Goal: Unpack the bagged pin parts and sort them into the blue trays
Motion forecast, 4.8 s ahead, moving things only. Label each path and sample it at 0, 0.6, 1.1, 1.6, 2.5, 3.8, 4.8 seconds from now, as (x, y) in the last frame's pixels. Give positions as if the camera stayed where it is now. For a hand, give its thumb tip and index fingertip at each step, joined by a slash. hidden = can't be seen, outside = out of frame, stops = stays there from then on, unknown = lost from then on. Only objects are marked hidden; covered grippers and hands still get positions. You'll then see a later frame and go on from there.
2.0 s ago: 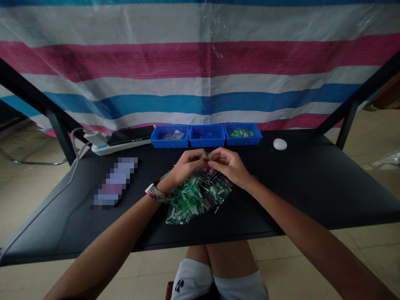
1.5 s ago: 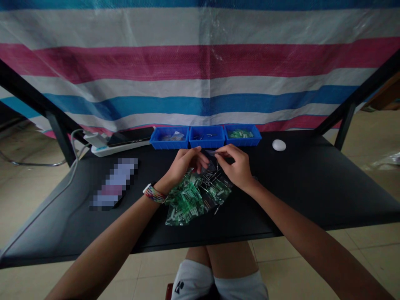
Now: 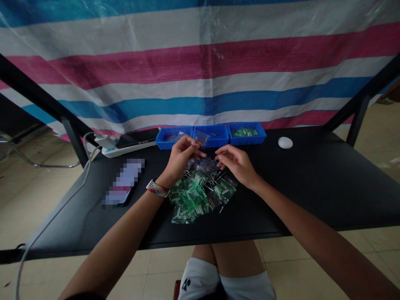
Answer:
small clear bag of metal pins: (201, 139) (190, 156) (189, 156) (186, 142) (181, 136) stops
small clear bag of metal pins: hidden (206, 164) (206, 164) (210, 157) (215, 156) (211, 151) (215, 151)
left hand: (200, 145)/(194, 146) (174, 133)/(180, 128) (194, 157)/(186, 155) (186, 141)/(186, 146) (217, 158)/(213, 158) (206, 146)/(210, 161) (214, 154)/(213, 157)
right hand: (217, 157)/(217, 156) (213, 172)/(208, 173) (215, 169)/(210, 171) (220, 160)/(213, 161) (217, 155)/(222, 148) (221, 157)/(213, 151) (220, 152)/(220, 154)

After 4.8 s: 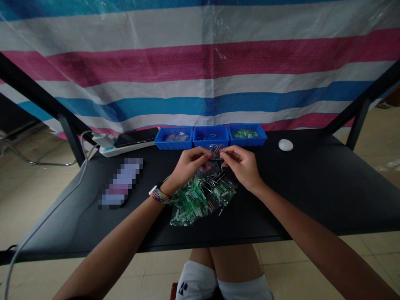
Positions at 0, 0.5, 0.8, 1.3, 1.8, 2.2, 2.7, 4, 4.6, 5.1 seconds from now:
small clear bag of metal pins: (216, 152) (216, 152) (213, 153) (209, 149) (179, 134) stops
thin metal pin: hidden hidden hidden hidden hidden hidden (214, 159) (214, 155) (215, 155) (220, 145)
left hand: (214, 155)/(214, 159) (213, 154)/(206, 166) (207, 146)/(211, 167) (206, 150)/(206, 155) (180, 137)/(182, 137) (178, 134)/(176, 126) (206, 155)/(206, 157) (211, 154)/(208, 161) (212, 156)/(207, 159) (211, 158)/(211, 153)
right hand: (221, 154)/(221, 155) (221, 153)/(221, 156) (220, 155)/(218, 155) (224, 157)/(214, 154) (227, 165)/(220, 170) (223, 168)/(217, 165) (221, 163)/(216, 156) (219, 157)/(222, 160) (219, 158)/(221, 155) (225, 146)/(228, 146)

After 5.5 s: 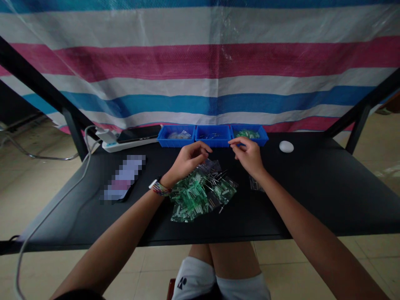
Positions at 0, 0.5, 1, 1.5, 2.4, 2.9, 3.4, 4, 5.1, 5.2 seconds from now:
left hand: (209, 156)/(211, 153) (209, 164)/(213, 164) (209, 169)/(215, 169) (216, 164)/(216, 166) (217, 162)/(213, 162) (211, 158)/(209, 159) (210, 154)/(208, 157) stops
right hand: (231, 147)/(227, 146) (228, 172)/(225, 173) (228, 170)/(228, 169) (218, 165)/(218, 164) (216, 156)/(221, 155) (221, 151)/(222, 158) (220, 154)/(221, 159) (218, 157)/(220, 160) (219, 157)/(219, 157) (218, 157)/(219, 156)

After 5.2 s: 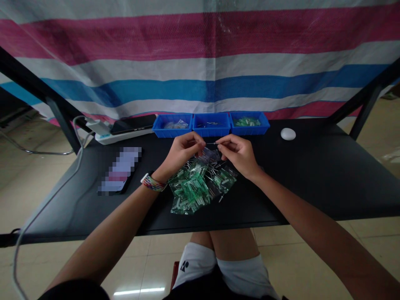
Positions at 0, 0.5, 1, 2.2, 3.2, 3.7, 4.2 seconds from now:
thin metal pin: (211, 144) (212, 145) (221, 122) hidden hidden hidden hidden
small clear bag of metal pins: hidden hidden (256, 173) (248, 167) (223, 149) (209, 147) (212, 148)
left hand: (208, 144)/(203, 148) (209, 145)/(203, 145) (206, 144)/(203, 146) (209, 149)/(206, 151) (206, 144)/(207, 145) (211, 152)/(205, 156) (215, 153)/(207, 159)
right hand: (217, 146)/(217, 145) (215, 145)/(221, 146) (227, 124)/(224, 126) (247, 163)/(243, 161) (229, 147)/(235, 149) (212, 151)/(215, 149) (213, 150)/(214, 150)

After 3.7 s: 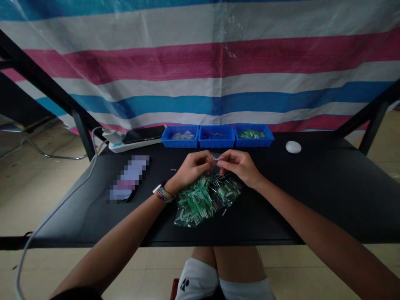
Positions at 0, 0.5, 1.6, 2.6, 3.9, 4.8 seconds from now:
small clear bag of metal pins: (216, 161) (219, 162) (221, 162) (219, 160) (190, 138) (189, 135)
left hand: (217, 164)/(211, 167) (220, 165)/(212, 170) (212, 154)/(213, 169) (220, 163)/(212, 164) (196, 149)/(199, 149) (208, 160)/(210, 154)
right hand: (218, 163)/(221, 161) (219, 162)/(220, 162) (225, 164)/(216, 160) (221, 161)/(220, 157) (223, 164)/(217, 166) (220, 171)/(211, 165)

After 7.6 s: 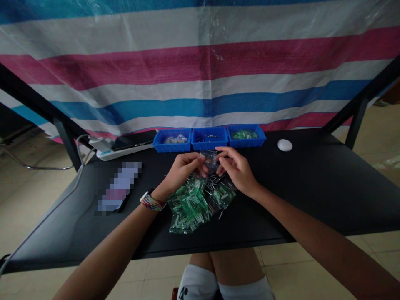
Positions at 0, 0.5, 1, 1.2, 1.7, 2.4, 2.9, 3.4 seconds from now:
small clear bag of metal pins: (211, 160) (211, 163) (209, 165) (208, 159) (179, 140) stops
small bag of green parts: hidden hidden hidden hidden (201, 177) (200, 177) (209, 162) (212, 158)
left hand: (208, 159)/(207, 170) (201, 154)/(203, 172) (207, 159)/(208, 172) (203, 156)/(204, 163) (173, 140)/(176, 143) (181, 145)/(183, 146) (211, 171)/(208, 170) (212, 171)/(207, 167)
right hand: (218, 159)/(215, 149) (213, 163)/(218, 162) (215, 166)/(210, 169) (218, 165)/(209, 163) (217, 170)/(210, 172) (207, 177)/(204, 177) (216, 160)/(218, 154) (209, 172)/(212, 161)

